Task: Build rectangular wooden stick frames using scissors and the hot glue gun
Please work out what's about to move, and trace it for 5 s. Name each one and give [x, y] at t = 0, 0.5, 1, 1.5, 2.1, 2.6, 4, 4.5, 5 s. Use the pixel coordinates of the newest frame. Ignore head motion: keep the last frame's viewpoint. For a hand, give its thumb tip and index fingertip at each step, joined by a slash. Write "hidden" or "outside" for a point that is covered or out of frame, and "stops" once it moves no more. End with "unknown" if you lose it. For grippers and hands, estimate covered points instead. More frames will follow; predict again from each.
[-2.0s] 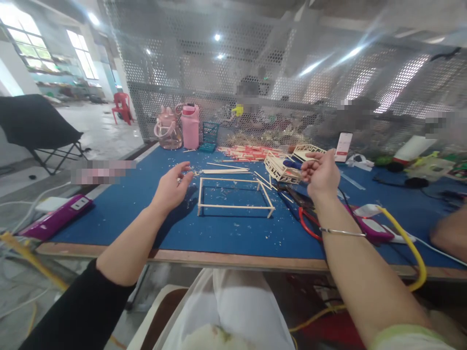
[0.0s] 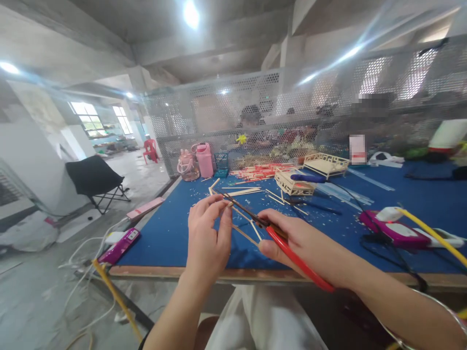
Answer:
rectangular wooden stick frame: [237, 214] [251, 224] [260, 228] [262, 225] [264, 223] [264, 222] [265, 226] stops
scissors with red and yellow handles: [269, 227] [317, 242] [284, 233] [265, 222] [249, 236] [246, 234] stops
left hand: [227, 206]/[232, 206] [226, 228]/[230, 225] [225, 237]/[226, 240] [228, 235]/[230, 237] [228, 234]/[230, 244] [226, 234]/[229, 245] stops
right hand: [253, 242]/[254, 231] [315, 259]/[298, 235] [273, 246]/[271, 232] [253, 238]/[263, 230] [243, 251]/[252, 239] [238, 249]/[247, 236] [236, 245]/[248, 237] [236, 241]/[250, 236] [231, 243]/[249, 236]

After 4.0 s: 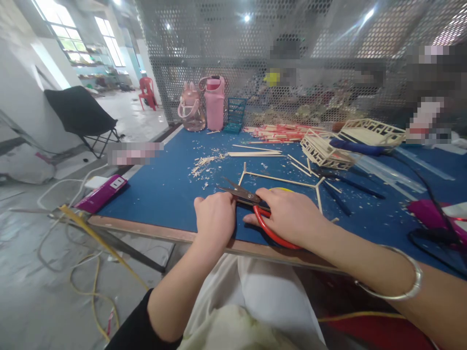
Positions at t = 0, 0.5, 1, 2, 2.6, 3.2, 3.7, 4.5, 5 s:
scissors with red and yellow handles: [259, 204] [260, 205] [256, 206] [253, 203] [257, 206] [250, 204] [246, 199] [265, 207] [259, 205]
left hand: [231, 197]/[233, 208] [231, 196]/[233, 208] [230, 199]/[232, 208] [229, 199]/[231, 207] [228, 198]/[231, 207] [227, 199]/[231, 208] [229, 201]/[233, 207] [231, 196]/[230, 199] [230, 197]/[230, 204]
right hand: [244, 213]/[260, 205] [245, 208]/[262, 204] [239, 210]/[260, 204] [252, 205]/[255, 202] [264, 204]/[257, 204] [258, 202]/[253, 201] [251, 193]/[246, 199] [245, 217]/[260, 205] [237, 220]/[254, 203]

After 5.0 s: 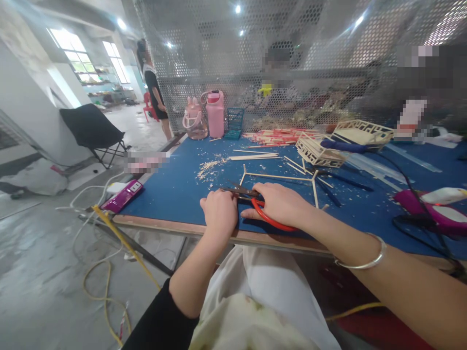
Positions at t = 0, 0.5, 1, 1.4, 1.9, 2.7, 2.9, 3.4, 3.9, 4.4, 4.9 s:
rectangular wooden stick frame: [277, 192] [278, 193] [278, 193] [278, 192] [278, 193] [278, 195] [275, 192] [270, 197] [263, 185] [267, 165] [261, 174]
scissors with red and yellow handles: [257, 198] [254, 198] [253, 198] [253, 197] [251, 197] [330, 173] [381, 185] [351, 184] [369, 183] stops
left hand: [233, 194]/[233, 202] [232, 194]/[232, 204] [232, 195]/[234, 205] [232, 195]/[233, 205] [232, 195]/[234, 205] [238, 194]/[237, 196] [234, 189]/[235, 190] [231, 207]/[232, 211] [231, 193]/[231, 199] [242, 139]/[234, 153] [214, 140]/[213, 153]
right hand: [239, 213]/[254, 199] [237, 214]/[253, 197] [237, 217]/[252, 199] [237, 216]/[251, 198] [235, 217]/[250, 198] [305, 177]/[315, 169] [362, 187]/[371, 187] [334, 180]/[332, 186] [304, 168]/[297, 179] [300, 167]/[301, 176] [321, 133]/[315, 156]

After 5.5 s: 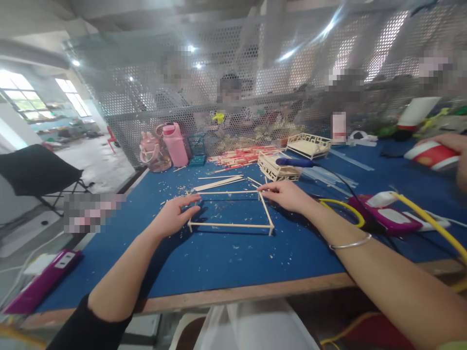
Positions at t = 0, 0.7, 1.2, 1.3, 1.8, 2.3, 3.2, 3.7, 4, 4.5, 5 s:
left hand: [202, 207]/[202, 199] [171, 185]/[176, 182] [180, 224]/[192, 212] [174, 225]/[185, 204] [257, 218]/[249, 205] [270, 225]/[263, 226] [202, 194]/[201, 197] [196, 187]/[191, 179] [220, 201]/[208, 189] [209, 193]/[203, 186] [164, 196]/[156, 178]
right hand: [260, 194]/[256, 194] [270, 181]/[265, 178] [258, 206]/[280, 210] [258, 198]/[280, 207] [265, 181]/[281, 197] [260, 203]/[276, 217] [259, 204]/[274, 216] [255, 182]/[254, 178] [240, 206]/[245, 187] [241, 202]/[247, 183] [269, 187]/[262, 182]

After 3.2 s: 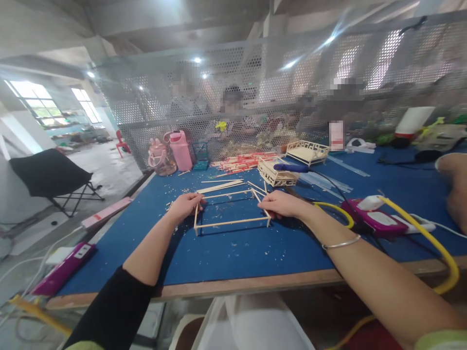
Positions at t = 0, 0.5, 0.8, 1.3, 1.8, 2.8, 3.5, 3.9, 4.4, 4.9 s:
left hand: [205, 196]/[205, 199] [200, 189]/[196, 182] [221, 202]/[211, 191] [212, 194]/[206, 189] [171, 197]/[165, 181] [199, 199]/[203, 198] [201, 198]/[203, 199] [202, 198]/[202, 200] [201, 194]/[199, 198] [201, 196]/[199, 203]
right hand: [257, 206]/[271, 217] [253, 186]/[254, 182] [239, 207]/[246, 190] [240, 203]/[247, 186] [267, 190]/[261, 186] [232, 188]/[232, 184] [258, 188]/[255, 190] [265, 206]/[264, 211] [261, 206]/[260, 209] [268, 196]/[260, 199]

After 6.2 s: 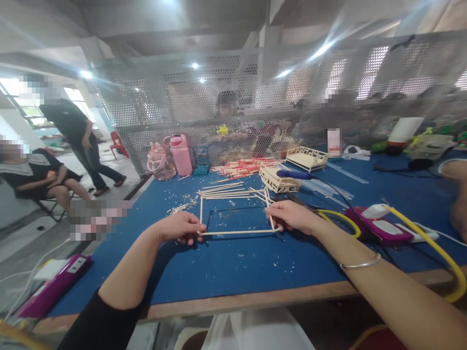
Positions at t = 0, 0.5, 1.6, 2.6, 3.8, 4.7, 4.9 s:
rectangular wooden stick frame: [237, 214] [236, 219] [226, 218] [227, 218] [215, 228] [212, 214] [224, 212]
long wooden stick: [229, 197] [229, 197] [229, 197] [229, 197] [227, 198] [237, 210] [236, 243]
left hand: [211, 229]/[201, 238] [201, 215]/[208, 214] [262, 244]/[262, 249] [167, 293]/[128, 254] [186, 262]/[191, 259] [209, 247]/[214, 239] [199, 243]/[202, 235]
right hand: [261, 208]/[269, 219] [268, 211]/[260, 205] [251, 222]/[258, 235] [250, 219]/[260, 229] [242, 199]/[242, 196] [260, 207]/[255, 207] [262, 225]/[262, 229]

